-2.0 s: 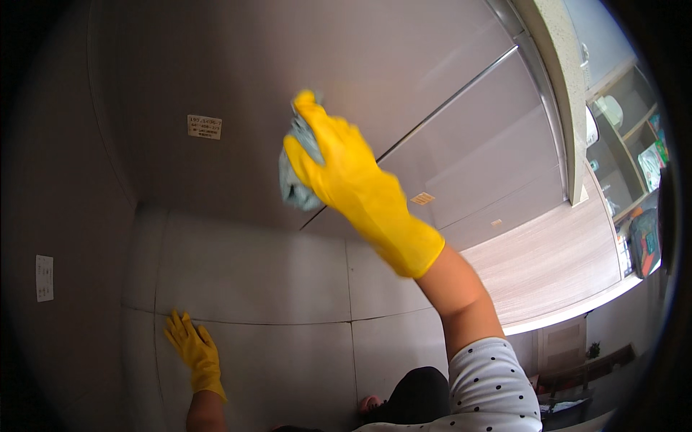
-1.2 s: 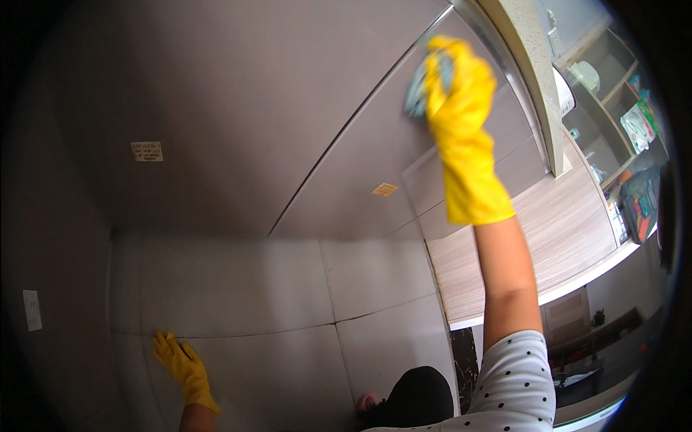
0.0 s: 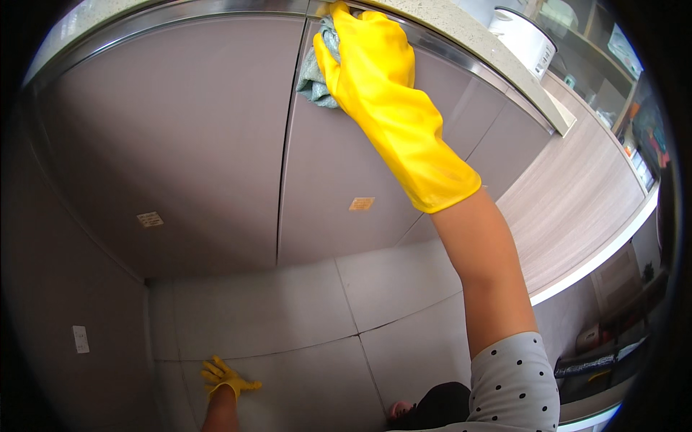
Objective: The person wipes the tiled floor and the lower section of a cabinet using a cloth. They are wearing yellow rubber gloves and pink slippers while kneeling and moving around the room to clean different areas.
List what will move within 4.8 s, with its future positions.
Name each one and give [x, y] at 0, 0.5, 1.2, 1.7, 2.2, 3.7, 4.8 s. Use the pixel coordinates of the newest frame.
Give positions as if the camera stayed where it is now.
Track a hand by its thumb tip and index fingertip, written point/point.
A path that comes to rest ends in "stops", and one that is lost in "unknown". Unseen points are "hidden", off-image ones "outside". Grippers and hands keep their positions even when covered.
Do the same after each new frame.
light blue-green cleaning cloth: [320, 70] [370, 82] [347, 72] [341, 67] [352, 74] [435, 97] [457, 97]
right hand: [327, 45]/[341, 18] [351, 74]/[362, 27] [341, 46]/[352, 22] [332, 44]/[344, 17] [349, 51]/[364, 35] [444, 70]/[448, 61] [473, 78]/[476, 76]

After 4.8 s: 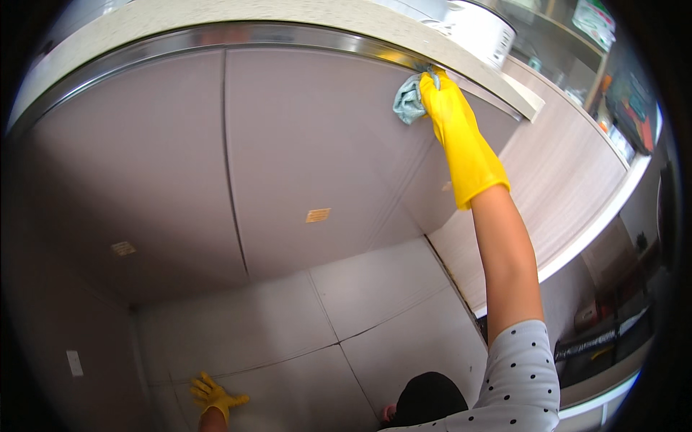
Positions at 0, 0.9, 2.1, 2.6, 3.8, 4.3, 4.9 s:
light blue-green cleaning cloth: [412, 97] [267, 118] hidden [400, 313] [258, 370] [359, 361] [380, 360]
left hand: [249, 399]/[200, 373] [254, 398]/[208, 372] [253, 403]/[198, 376] [252, 401]/[199, 373] [243, 404]/[196, 374] [239, 407]/[192, 378] [244, 390]/[222, 371]
right hand: [425, 75]/[431, 73] [260, 123]/[254, 91] [239, 311]/[231, 297] [397, 316]/[400, 304] [251, 378]/[248, 371] [356, 362]/[358, 351] [374, 368]/[377, 358]

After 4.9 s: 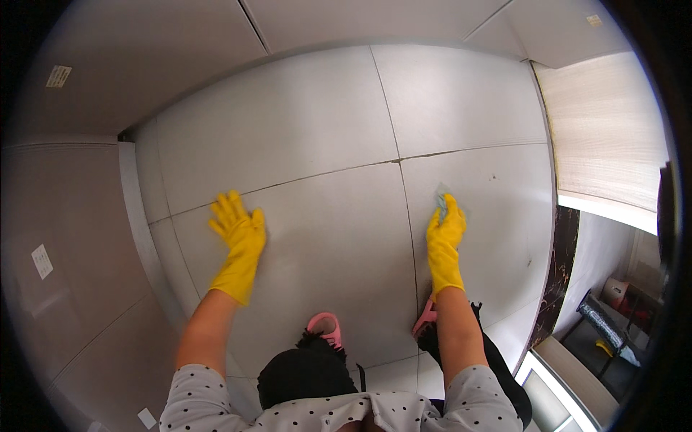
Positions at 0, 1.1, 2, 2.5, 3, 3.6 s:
light blue-green cleaning cloth: [443, 202] [442, 226] [438, 220] [277, 177] [489, 192] [399, 184]
left hand: [260, 214]/[234, 191] [308, 162]/[299, 169] [390, 182]/[393, 171] [266, 253]/[218, 214] [269, 255]/[222, 212] [256, 256]/[213, 216]
right hand: [432, 210]/[440, 197] [432, 229]/[441, 217] [439, 223]/[447, 212] [269, 193]/[265, 184] [471, 188]/[483, 181] [378, 196]/[379, 180]

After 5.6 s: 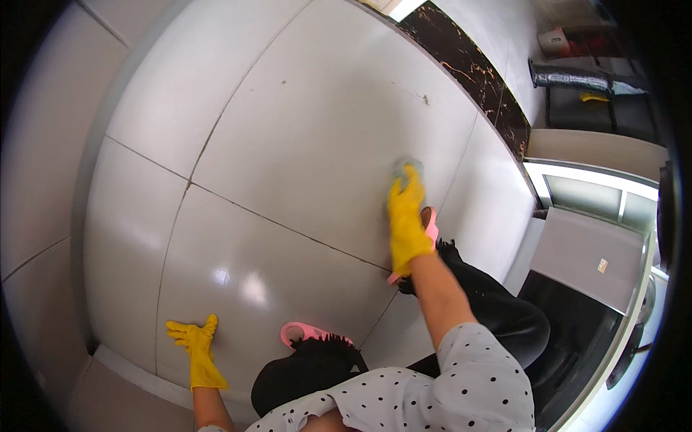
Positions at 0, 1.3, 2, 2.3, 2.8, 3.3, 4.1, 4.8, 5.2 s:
light blue-green cleaning cloth: [407, 173] [257, 268] [333, 150] [405, 114] [326, 167] [257, 261] [249, 285] [258, 284] [241, 353]
left hand: [214, 315]/[168, 321] [199, 310]/[189, 304] [241, 289]/[246, 277] [241, 309]/[244, 299] [262, 277]/[257, 263] [233, 267]/[244, 259] [236, 295]/[242, 265] [251, 305]/[248, 289] [231, 379]/[224, 367]
right hand: [386, 186]/[394, 174] [268, 249]/[253, 237] [342, 137]/[332, 125] [416, 94]/[414, 88] [345, 153]/[327, 136] [265, 276]/[255, 233] [251, 286]/[244, 267] [260, 280]/[245, 258] [248, 346]/[242, 342]

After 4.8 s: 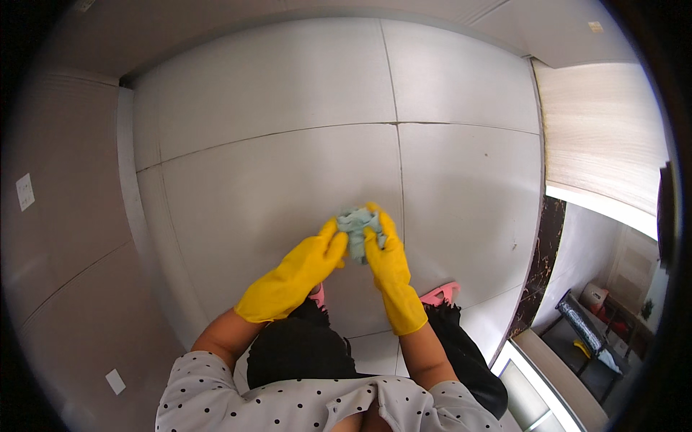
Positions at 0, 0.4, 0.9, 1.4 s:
light blue-green cleaning cloth: [358, 230] [244, 251] [420, 196] [325, 160]
left hand: [337, 236]/[337, 224] [217, 259]/[220, 244] [182, 261]/[184, 249] [188, 225]/[180, 213]
right hand: [366, 230]/[372, 207] [257, 254]/[255, 245] [402, 207]/[406, 206] [332, 173]/[330, 166]

